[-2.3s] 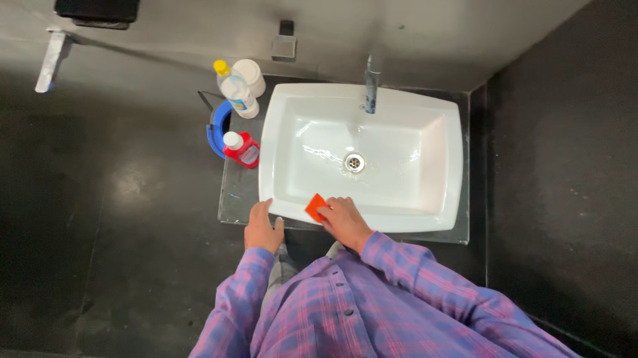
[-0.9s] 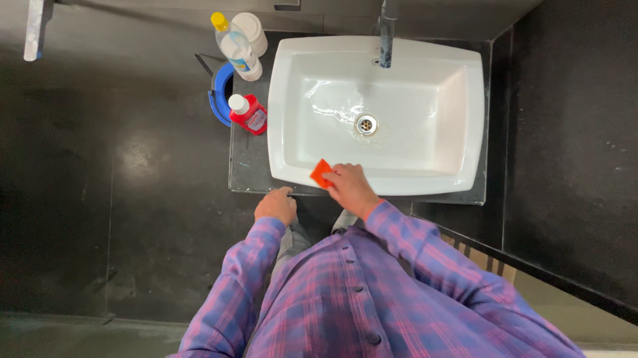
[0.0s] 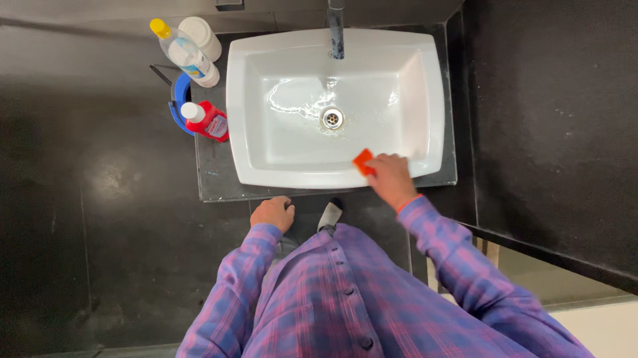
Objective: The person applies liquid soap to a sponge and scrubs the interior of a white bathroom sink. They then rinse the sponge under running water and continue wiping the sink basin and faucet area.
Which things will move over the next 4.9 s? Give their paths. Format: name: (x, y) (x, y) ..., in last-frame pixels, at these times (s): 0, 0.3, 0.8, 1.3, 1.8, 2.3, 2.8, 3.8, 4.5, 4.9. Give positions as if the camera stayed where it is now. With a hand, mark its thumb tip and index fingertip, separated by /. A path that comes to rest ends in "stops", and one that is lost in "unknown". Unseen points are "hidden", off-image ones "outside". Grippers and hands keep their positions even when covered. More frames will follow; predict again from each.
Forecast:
orange and yellow sponge: (365, 163) (345, 167) (379, 160) (417, 158) (410, 162) (365, 165) (331, 173) (277, 180) (233, 158) (233, 169)
left hand: (293, 208)/(288, 202) (304, 206)/(299, 201) (315, 203)/(310, 197) (330, 195)/(326, 187) (338, 196)/(336, 187) (330, 200)/(328, 190) (312, 199)/(309, 191) (237, 187)/(237, 181) (229, 195)/(227, 188) (225, 197)/(225, 191)
right hand: (370, 175)/(367, 167) (348, 183)/(348, 172) (384, 171)/(381, 163) (419, 172)/(419, 161) (408, 174)/(412, 166) (370, 179)/(368, 169) (337, 186)/(333, 178) (286, 191)/(281, 184) (242, 167)/(235, 161) (244, 177)/(237, 171)

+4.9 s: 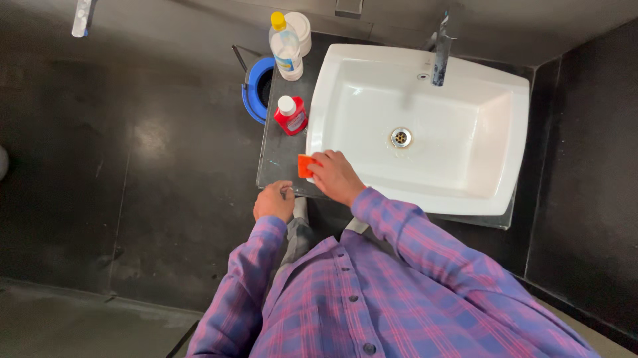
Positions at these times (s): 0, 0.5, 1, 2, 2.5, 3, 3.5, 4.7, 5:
orange and yellow sponge: (308, 166) (305, 161) (300, 156) (309, 141) (315, 152) (337, 174) (342, 173) (357, 174) (357, 176)
left hand: (291, 191)/(290, 184) (293, 189)/(292, 183) (298, 191)/(297, 183) (307, 188)/(304, 174) (301, 188)/(308, 167) (303, 185)/(309, 166) (302, 188)/(307, 166) (311, 174)/(308, 165) (310, 177)/(306, 166)
right hand: (316, 176)/(311, 169) (313, 171)/(309, 165) (307, 166)/(303, 160) (316, 154)/(313, 148) (321, 163)/(318, 157) (341, 181)/(338, 172) (346, 174)/(341, 169) (364, 176)/(355, 170) (366, 178)/(358, 173)

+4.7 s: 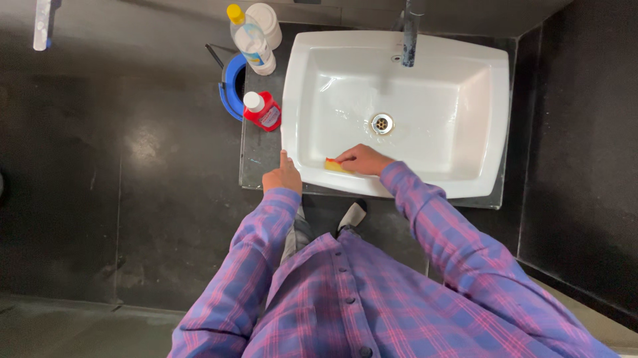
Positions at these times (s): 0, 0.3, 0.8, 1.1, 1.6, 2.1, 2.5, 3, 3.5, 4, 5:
orange and yellow sponge: (337, 165) (338, 167) (342, 165) (343, 165) (347, 165) (342, 162) (343, 166) (345, 166) (344, 168) (348, 168) (356, 167)
left hand: (291, 169)/(288, 161) (289, 172)/(286, 162) (289, 174)/(287, 159) (289, 172)/(286, 158) (291, 166)/(285, 146) (295, 165)/(289, 147) (294, 172)/(286, 150) (302, 186)/(295, 157) (320, 187)/(294, 158) stops
right hand: (343, 167)/(335, 161) (346, 168)/(338, 164) (349, 166)/(343, 161) (351, 166)/(342, 162) (353, 166)/(345, 161) (348, 165)/(346, 159) (348, 167)/(345, 161) (350, 168)/(345, 161) (353, 170)/(345, 164) (355, 169)/(348, 163) (360, 169)/(356, 163)

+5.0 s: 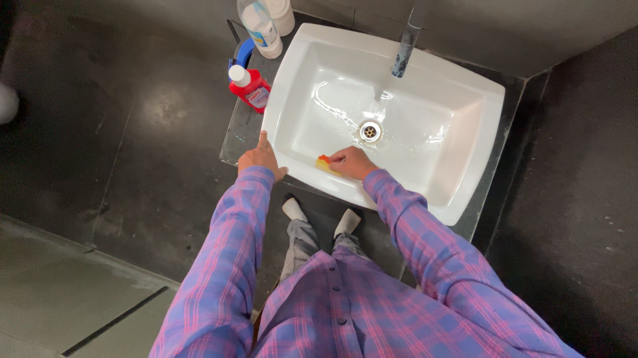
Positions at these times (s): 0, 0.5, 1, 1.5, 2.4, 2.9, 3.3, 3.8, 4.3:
orange and yellow sponge: (328, 164) (329, 165) (332, 166) (333, 165) (345, 169) (347, 171) (349, 172) stops
right hand: (331, 167)/(330, 160) (332, 167)/(331, 161) (334, 168)/(332, 160) (336, 168)/(334, 161) (347, 171)/(345, 164) (349, 173)/(347, 166) (351, 174)/(349, 168) (356, 174)/(353, 167) (357, 175)/(356, 168)

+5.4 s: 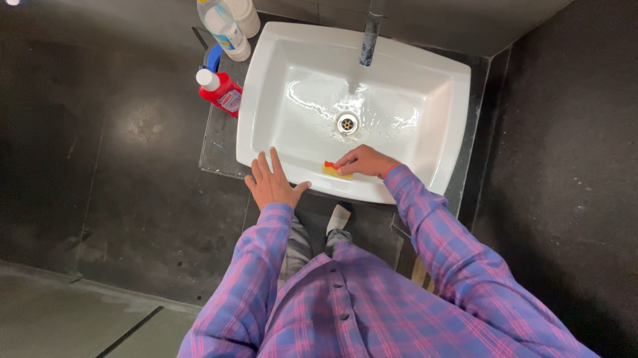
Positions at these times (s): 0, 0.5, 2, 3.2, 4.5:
orange and yellow sponge: (336, 170) (338, 170) (353, 171) (366, 169) (375, 175)
left hand: (309, 186)/(270, 148) (308, 186)/(292, 169) (305, 193)/(317, 175) (309, 193)/(319, 174) (315, 183)/(315, 178)
right hand: (342, 173)/(338, 167) (346, 172)/(341, 167) (360, 172)/(355, 166) (369, 171)/(365, 163) (381, 176)/(376, 168)

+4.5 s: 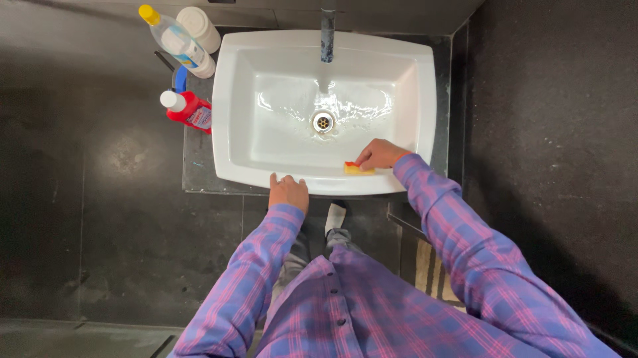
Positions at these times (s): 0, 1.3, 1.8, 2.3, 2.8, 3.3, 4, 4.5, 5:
orange and yellow sponge: (358, 169) (364, 169) (368, 168) (367, 168) (370, 167) (370, 167) (352, 173) (375, 171) (399, 163)
left hand: (299, 187)/(298, 182) (301, 187)/(299, 190) (301, 188)/(299, 189) (302, 191)/(300, 191) (327, 193)/(331, 180) (330, 194)/(332, 180) (328, 193)/(332, 180) (326, 194)/(331, 180) (322, 192)/(328, 179)
right hand: (364, 170)/(357, 162) (372, 170)/(364, 164) (373, 169)/(366, 164) (373, 168)/(366, 162) (375, 169)/(369, 162) (376, 168)/(368, 163) (355, 184)/(355, 175) (375, 183)/(377, 172) (398, 175)/(401, 166)

